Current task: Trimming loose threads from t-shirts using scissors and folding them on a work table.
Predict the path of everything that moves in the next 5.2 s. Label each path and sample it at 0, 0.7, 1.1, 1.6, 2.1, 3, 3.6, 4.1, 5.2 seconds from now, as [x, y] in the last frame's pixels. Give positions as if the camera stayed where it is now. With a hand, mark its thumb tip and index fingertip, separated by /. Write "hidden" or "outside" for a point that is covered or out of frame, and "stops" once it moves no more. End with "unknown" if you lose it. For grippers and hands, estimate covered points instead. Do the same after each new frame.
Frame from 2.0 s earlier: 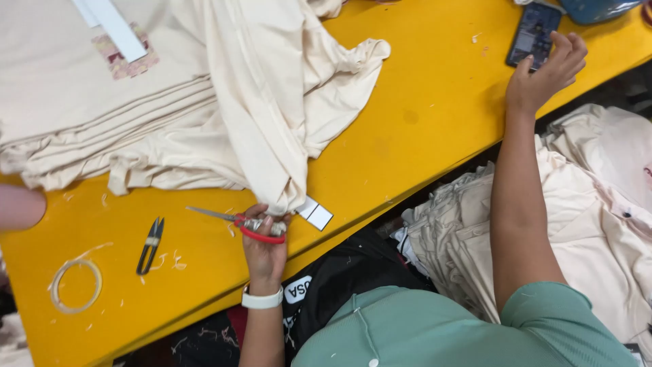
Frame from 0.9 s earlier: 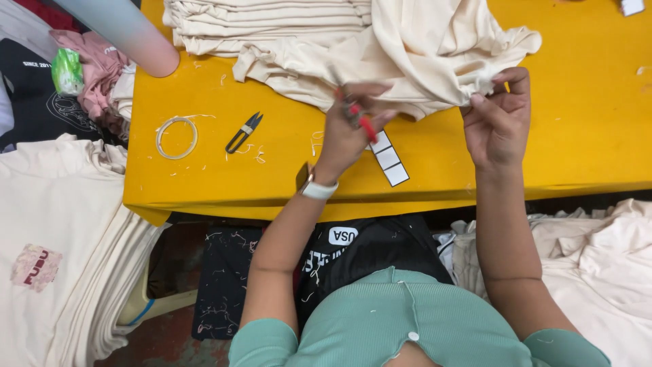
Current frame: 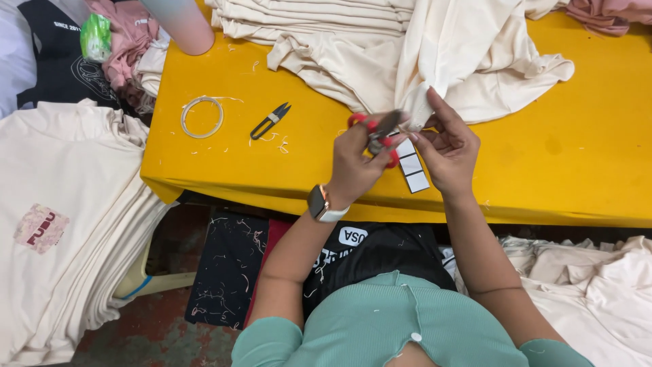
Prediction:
red-handled scissors: [377, 136] [378, 159] [380, 121] [354, 165] [374, 171] [399, 168] [407, 163] [413, 160] [413, 159]
cream FUBU t-shirt: [443, 61] [440, 60] [443, 57] [435, 76] [437, 75] [442, 76] stops
left hand: [409, 137]/[397, 125] [371, 184]/[370, 168] [412, 141]/[395, 124] [377, 178]/[365, 167] [375, 194]/[372, 174] [387, 192]/[392, 172] [395, 190]/[401, 166] [403, 188]/[407, 162] [405, 189]/[408, 164]
right hand: [409, 134]/[433, 95] [418, 134]/[444, 93] [405, 148]/[434, 102] [419, 135]/[427, 97] [417, 144]/[434, 114] [427, 149]/[451, 123] [434, 147]/[457, 122] [434, 148]/[460, 117] [434, 145]/[460, 115]

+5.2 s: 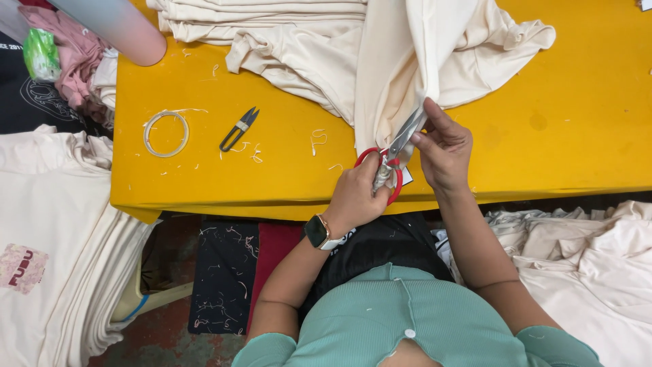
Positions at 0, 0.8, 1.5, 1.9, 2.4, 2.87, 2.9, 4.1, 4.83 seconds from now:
red-handled scissors: [390, 156] [392, 150] [392, 144] [375, 141] [382, 157] [389, 153] [389, 153] [393, 149] [393, 149]
left hand: [385, 188]/[385, 162] [387, 182]/[387, 156] [389, 174]/[389, 148] [381, 173]/[377, 144] [375, 185]/[376, 157] [379, 182]/[383, 157] [379, 182]/[384, 158] [385, 177]/[388, 152] [385, 177]/[388, 156]
right hand: [411, 137]/[434, 103] [410, 135]/[434, 99] [409, 128]/[434, 91] [411, 123]/[428, 92] [416, 129]/[442, 91] [416, 128]/[441, 91] [416, 128]/[441, 91] [417, 131]/[444, 96] [424, 125]/[445, 94]

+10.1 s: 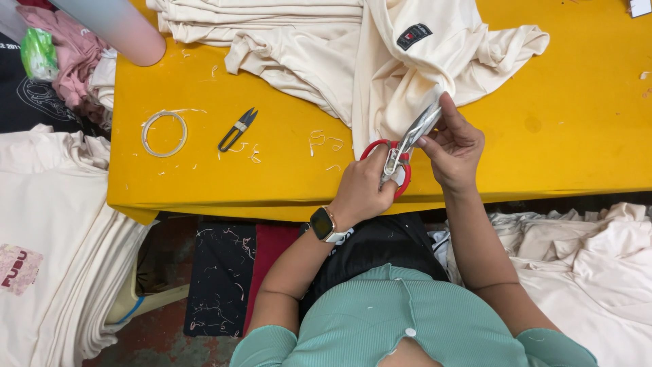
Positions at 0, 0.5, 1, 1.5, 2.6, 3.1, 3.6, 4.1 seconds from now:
red-handled scissors: [398, 154] [400, 149] [396, 152] [399, 149] [383, 17] [425, 56] [398, 148] [380, 142]
cream FUBU t-shirt: [407, 63] [409, 61] [411, 62] [412, 65] [418, 77] [433, 71] [413, 66] [410, 69]
left hand: [388, 179]/[393, 154] [390, 179]/[392, 152] [387, 180]/[390, 157] [389, 179]/[395, 156] [399, 39]/[390, 15] [429, 77]/[421, 43] [403, 165]/[398, 154] [402, 159]/[386, 148]
right hand: [418, 140]/[447, 102] [421, 136]/[449, 98] [422, 132]/[447, 99] [416, 136]/[446, 94] [442, 153]/[442, 118] [429, 141]/[436, 115] [432, 122]/[445, 87] [440, 123]/[463, 77]

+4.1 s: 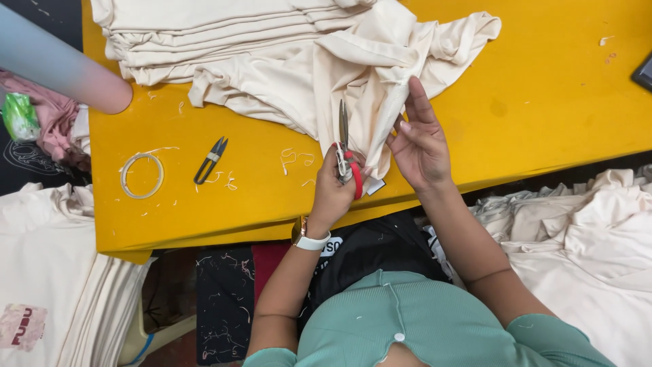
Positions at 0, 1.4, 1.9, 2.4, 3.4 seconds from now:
red-handled scissors: [344, 156] [389, 163] [391, 163] [193, 175] [191, 175]
cream FUBU t-shirt: [362, 82] [364, 89] [365, 89] [377, 102] [379, 106]
left hand: [370, 167]/[354, 160] [382, 186]/[383, 162] [380, 185]/[383, 158] [201, 183]/[185, 191] [233, 165]/[232, 153]
right hand: [401, 128]/[414, 81] [434, 144]/[442, 128] [435, 143]/[444, 130] [527, 121]/[541, 105] [564, 107]/[570, 100]

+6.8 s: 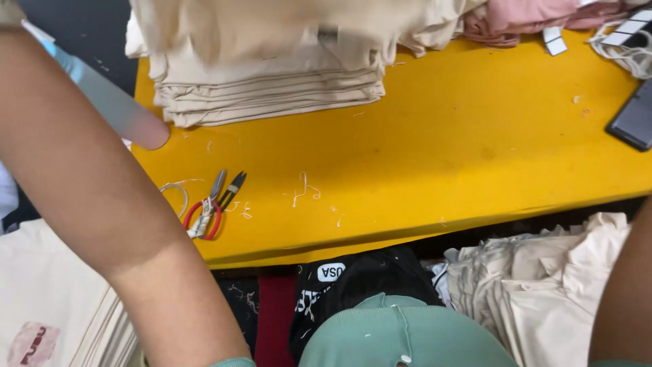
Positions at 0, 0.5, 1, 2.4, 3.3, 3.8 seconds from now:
cream FUBU t-shirt: hidden [377, 149] [370, 164] [368, 214] [363, 198] [362, 196]

